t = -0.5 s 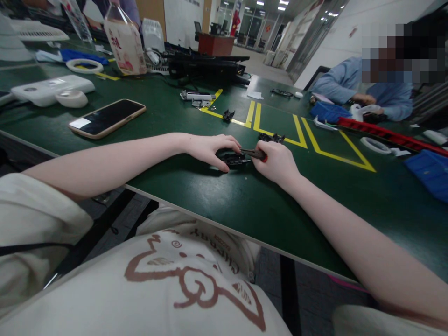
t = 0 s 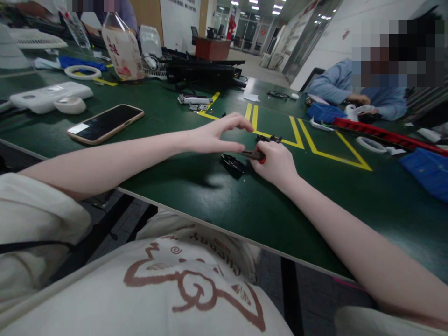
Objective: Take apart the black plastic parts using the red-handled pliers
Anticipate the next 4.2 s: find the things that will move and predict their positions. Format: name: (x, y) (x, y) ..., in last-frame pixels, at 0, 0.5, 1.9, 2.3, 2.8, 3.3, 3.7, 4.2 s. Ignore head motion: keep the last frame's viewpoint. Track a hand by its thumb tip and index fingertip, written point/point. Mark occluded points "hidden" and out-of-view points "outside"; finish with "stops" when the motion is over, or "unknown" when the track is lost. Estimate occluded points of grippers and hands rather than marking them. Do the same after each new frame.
red-handled pliers: (257, 156) hidden (265, 164) (266, 161) (262, 164) (259, 165) (265, 160) (259, 163)
left hand: (244, 150)/(256, 135) (260, 163)/(268, 168) (233, 173)/(237, 163) (238, 168)/(242, 161) (240, 165)/(240, 159) (241, 166)/(240, 160) (241, 167)/(240, 162) (244, 169)/(238, 162)

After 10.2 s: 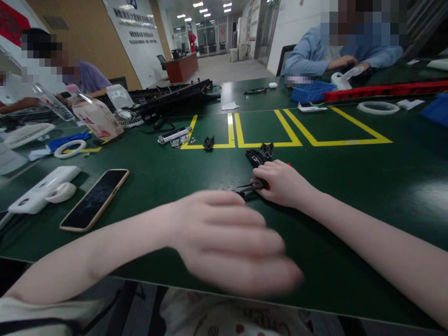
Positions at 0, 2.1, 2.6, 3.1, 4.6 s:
red-handled pliers: (258, 184) hidden hidden (258, 188) (253, 191)
black plastic assembly: (238, 194) (238, 194) (238, 194) (228, 201) (227, 200)
right hand: (257, 184)/(260, 186) (270, 186)/(271, 194) unknown

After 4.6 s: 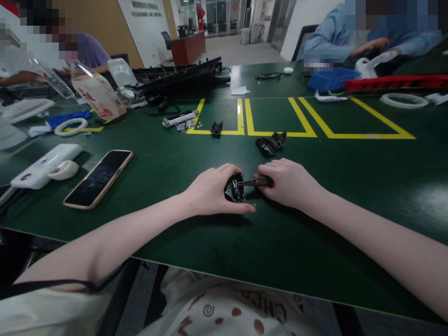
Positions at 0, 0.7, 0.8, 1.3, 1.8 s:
red-handled pliers: (262, 181) (260, 179) (260, 178) (306, 146) (278, 162)
black plastic assembly: (234, 189) (232, 186) (232, 186) (229, 183) (222, 174)
left hand: (254, 208)/(242, 177) (254, 200)/(240, 184) (253, 200)/(241, 183) (250, 196)/(241, 173) (241, 185)/(228, 159)
right hand: (258, 179)/(263, 183) (258, 170)/(259, 173) (257, 171)/(259, 174) (275, 148)/(283, 150) (268, 173)/(268, 158)

